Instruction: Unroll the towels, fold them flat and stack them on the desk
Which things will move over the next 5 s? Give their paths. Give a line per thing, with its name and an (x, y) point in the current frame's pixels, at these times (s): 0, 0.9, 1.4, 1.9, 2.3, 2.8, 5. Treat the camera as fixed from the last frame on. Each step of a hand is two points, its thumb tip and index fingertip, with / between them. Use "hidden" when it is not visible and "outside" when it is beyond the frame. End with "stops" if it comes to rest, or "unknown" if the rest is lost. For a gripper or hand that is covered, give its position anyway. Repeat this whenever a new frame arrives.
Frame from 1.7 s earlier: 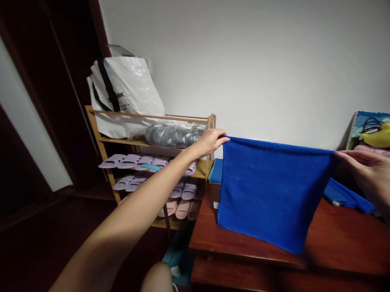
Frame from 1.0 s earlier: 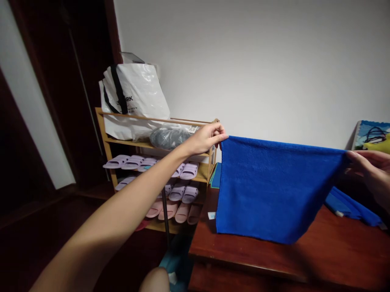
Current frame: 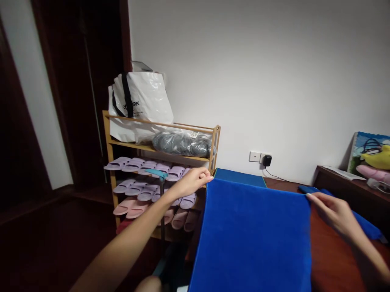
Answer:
royal blue towel: (255, 239) (241, 224) (240, 232) (240, 238) (240, 244) (242, 258) (255, 221)
blue towels with green edging: (240, 178) (240, 178) (240, 178) (240, 178) (245, 188) (248, 205) (204, 218)
left hand: (214, 178)/(209, 182) (221, 184)/(219, 181) (235, 199)/(231, 191) unknown

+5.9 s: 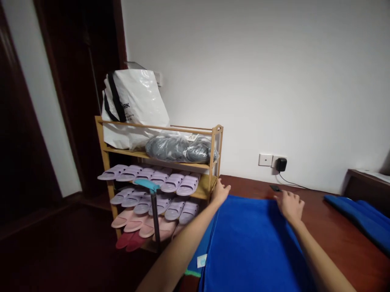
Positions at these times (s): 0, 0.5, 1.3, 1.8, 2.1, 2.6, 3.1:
royal blue towel: (253, 245) (251, 254) (253, 251) (256, 257) (255, 252) (250, 213) hidden
blue towels with green edging: (202, 250) (202, 250) (202, 250) (206, 231) (207, 232) (216, 205) hidden
left hand: (231, 188)/(227, 182) (240, 205)/(235, 197) (253, 222)/(249, 208) (255, 247)/(254, 231) unknown
right hand: (271, 195)/(273, 193) (262, 209)/(265, 201) (256, 223)/(260, 212) (259, 237)/(257, 221) (270, 286)/(265, 252) (261, 230)/(259, 215) unknown

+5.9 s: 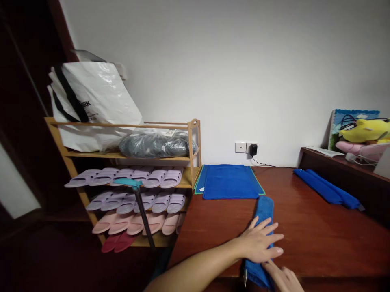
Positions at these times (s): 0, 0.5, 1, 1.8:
lighter blue towel with pink mark: (261, 239) (261, 242) (241, 250) (239, 251)
left hand: (285, 255)/(286, 237) (252, 289)/(257, 258) (201, 266)/(210, 257) (215, 253)/(223, 246)

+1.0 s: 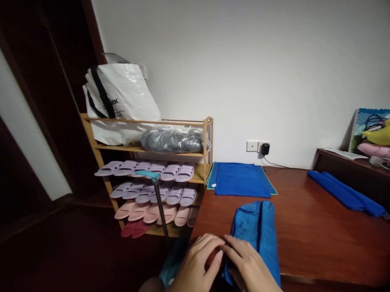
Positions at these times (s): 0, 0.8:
left hand: (220, 252)/(228, 245) (231, 243)/(238, 237)
right hand: (231, 267)/(221, 249) (241, 227)/(242, 235)

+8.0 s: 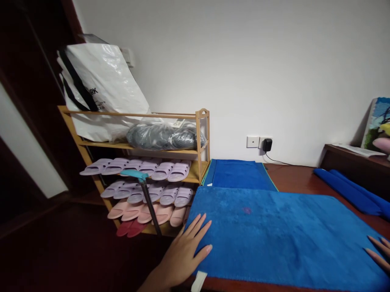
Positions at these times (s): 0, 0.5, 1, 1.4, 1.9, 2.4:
left hand: (209, 246)/(214, 222) (209, 246)/(213, 221) (209, 272)/(218, 239) (208, 278)/(220, 246) (205, 271)/(219, 248) (204, 272)/(219, 247)

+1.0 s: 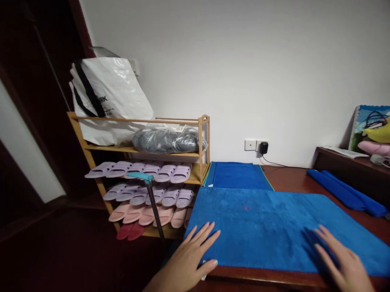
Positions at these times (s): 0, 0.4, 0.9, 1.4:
left hand: (213, 261)/(221, 232) (213, 266)/(222, 238) stops

